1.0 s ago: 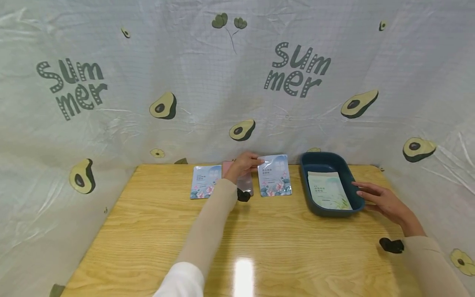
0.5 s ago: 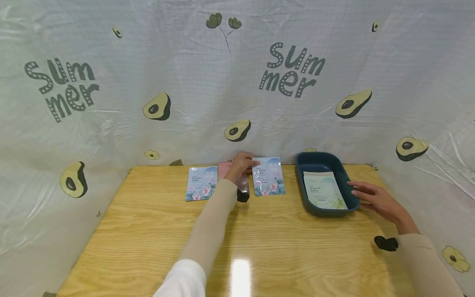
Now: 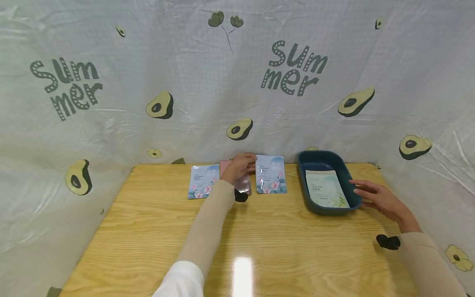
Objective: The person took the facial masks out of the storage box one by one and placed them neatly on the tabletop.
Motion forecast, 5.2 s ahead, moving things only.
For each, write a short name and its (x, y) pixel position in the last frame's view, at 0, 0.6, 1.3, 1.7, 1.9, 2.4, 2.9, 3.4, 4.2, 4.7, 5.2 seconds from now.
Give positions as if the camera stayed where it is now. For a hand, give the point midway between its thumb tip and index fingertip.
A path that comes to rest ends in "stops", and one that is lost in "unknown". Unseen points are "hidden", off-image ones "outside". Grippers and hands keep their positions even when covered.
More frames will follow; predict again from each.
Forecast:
left hand: (254, 160) (253, 161) (249, 161) (248, 157) (256, 155) (297, 162) (323, 172) (326, 179) (324, 172) (327, 169) (327, 168)

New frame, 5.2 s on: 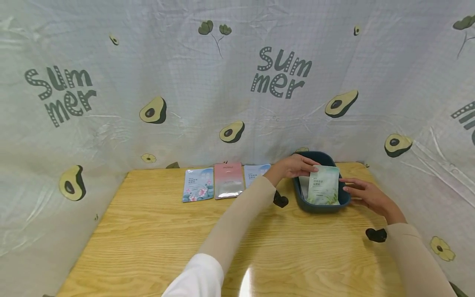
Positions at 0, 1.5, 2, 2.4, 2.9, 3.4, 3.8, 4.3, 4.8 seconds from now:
green floral facial mask packet: (324, 185) (324, 176) (301, 154) (283, 153) (265, 159) (239, 170) (221, 189) (204, 216) (196, 221)
left hand: (316, 167) (310, 163) (279, 143) (259, 140) (242, 146) (218, 156) (210, 173) (186, 203) (183, 208)

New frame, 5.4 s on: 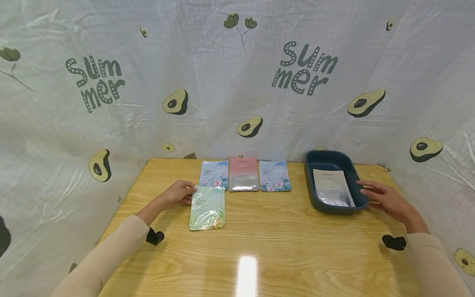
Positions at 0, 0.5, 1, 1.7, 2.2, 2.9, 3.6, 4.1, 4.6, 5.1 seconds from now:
left hand: (195, 191) (195, 193) (195, 193) (193, 192) (210, 177) (274, 165) (321, 163) (339, 165) (335, 165) (327, 169)

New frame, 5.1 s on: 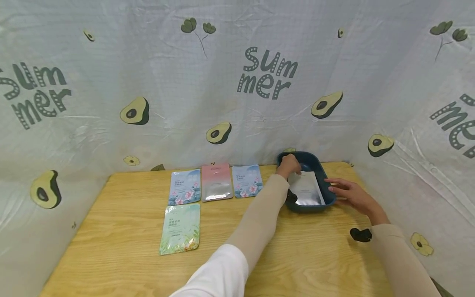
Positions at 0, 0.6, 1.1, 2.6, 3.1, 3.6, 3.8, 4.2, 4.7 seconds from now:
silver facial mask packet: (306, 188) (305, 186) hidden (308, 182) (303, 176) (302, 169) (302, 167) (294, 162) (276, 160)

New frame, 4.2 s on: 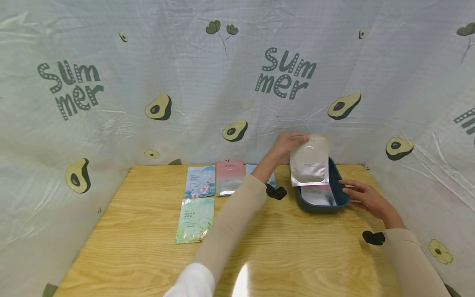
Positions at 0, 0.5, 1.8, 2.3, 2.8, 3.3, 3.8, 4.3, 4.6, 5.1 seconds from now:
silver facial mask packet: (310, 161) (290, 159) (243, 168) (237, 173) (235, 179) (235, 184) (236, 193) (232, 207) (232, 210) (232, 212)
left hand: (306, 138) (288, 135) (244, 144) (239, 150) (237, 156) (236, 161) (236, 170) (232, 183) (229, 188) (226, 190)

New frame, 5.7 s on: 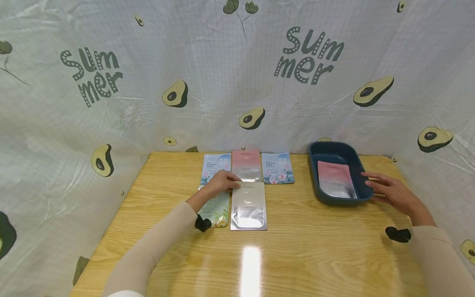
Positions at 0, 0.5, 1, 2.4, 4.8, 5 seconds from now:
left hand: (237, 184) (235, 185) (234, 183) (318, 158) (339, 163) unknown

